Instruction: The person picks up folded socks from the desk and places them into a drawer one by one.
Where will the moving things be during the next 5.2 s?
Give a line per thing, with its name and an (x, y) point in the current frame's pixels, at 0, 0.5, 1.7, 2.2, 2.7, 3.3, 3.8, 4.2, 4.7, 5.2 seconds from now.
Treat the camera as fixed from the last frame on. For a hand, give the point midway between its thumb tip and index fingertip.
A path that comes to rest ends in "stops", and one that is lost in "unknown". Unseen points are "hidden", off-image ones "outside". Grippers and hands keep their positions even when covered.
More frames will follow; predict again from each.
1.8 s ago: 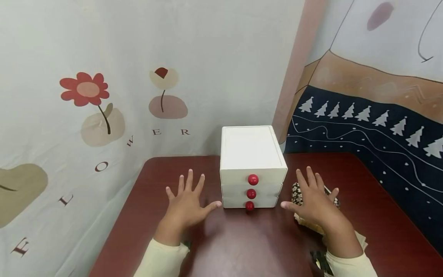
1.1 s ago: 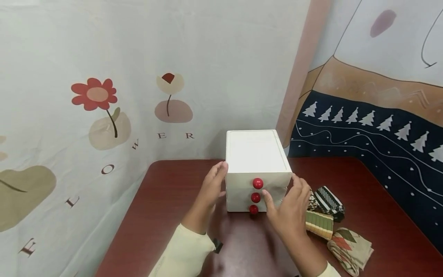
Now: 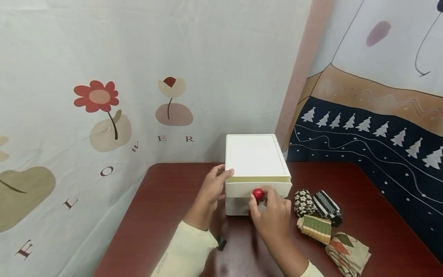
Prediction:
white top drawer with red knob: (258, 190) (260, 205) (260, 213) stops
green and orange striped socks: (315, 229) (315, 229) (315, 229) (312, 227) (309, 227) (307, 229) (313, 220) (323, 210) (315, 190) (273, 180)
right hand: (251, 194) (253, 211) (300, 217) (306, 226) (303, 230) (298, 231) (302, 222) (312, 211) (305, 192) (265, 183)

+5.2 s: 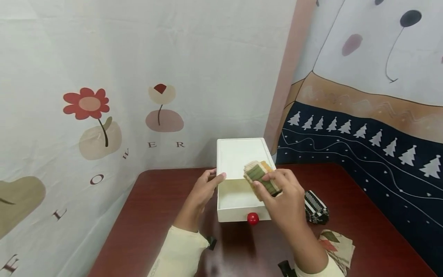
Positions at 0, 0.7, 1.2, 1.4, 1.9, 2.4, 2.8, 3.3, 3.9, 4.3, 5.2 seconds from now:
green and orange striped socks: (262, 178) (235, 186) (230, 189) (229, 191) (229, 192) (228, 193) (229, 194) stops
right hand: (255, 182) (230, 189) (226, 193) (226, 196) (225, 199) (224, 199) (228, 197) (264, 191) (308, 204) (327, 222) (325, 247)

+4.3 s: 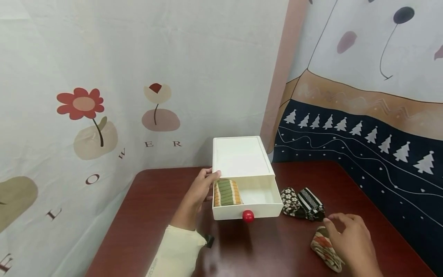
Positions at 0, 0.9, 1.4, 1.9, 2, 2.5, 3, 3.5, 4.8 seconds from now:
beige argyle socks: (327, 247) (326, 244) (321, 240) (318, 236) (318, 234) (320, 224) (321, 206) (308, 189) (255, 184)
right hand: (323, 220) (321, 244) (319, 243) (316, 236) (316, 233) (317, 222) (315, 207) (302, 191) (253, 187)

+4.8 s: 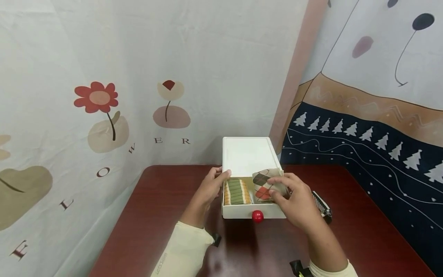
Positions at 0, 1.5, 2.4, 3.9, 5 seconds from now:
white top drawer with red knob: (257, 211) (257, 211) (257, 211) (258, 206) (254, 187)
right hand: (263, 188) (255, 195) (251, 201) (252, 213) (249, 193)

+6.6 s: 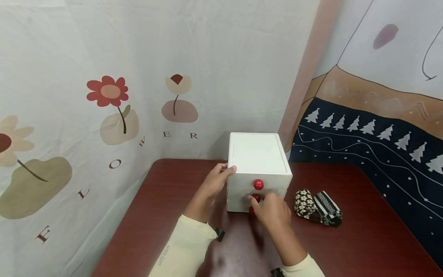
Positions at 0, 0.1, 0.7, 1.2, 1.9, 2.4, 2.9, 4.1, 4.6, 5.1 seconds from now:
white middle drawer with red knob: (255, 198) (256, 198) (257, 201) (258, 212) (259, 218) stops
dark floral socks: (305, 204) (305, 204) (305, 204) (305, 204) (305, 204) (305, 204) (305, 204) (303, 200) (298, 201) (295, 205)
right hand: (249, 203) (250, 203) (250, 210) (251, 221) (254, 229) (254, 232) (274, 243) (300, 201) (296, 201) (292, 204)

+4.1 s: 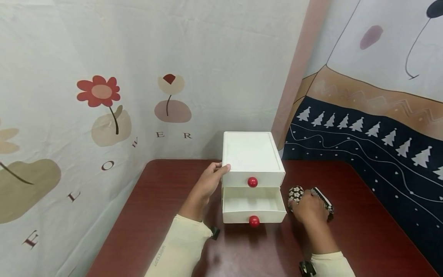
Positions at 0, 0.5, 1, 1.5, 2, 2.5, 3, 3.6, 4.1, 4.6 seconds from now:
dark floral socks: (296, 197) (291, 198) (289, 202) (288, 204) (289, 205) (295, 203) (301, 204) (288, 195) (269, 198) (256, 203)
right hand: (293, 197) (290, 198) (286, 201) (284, 202) (286, 202) (293, 197) (298, 198) (288, 193) (267, 197) (255, 203)

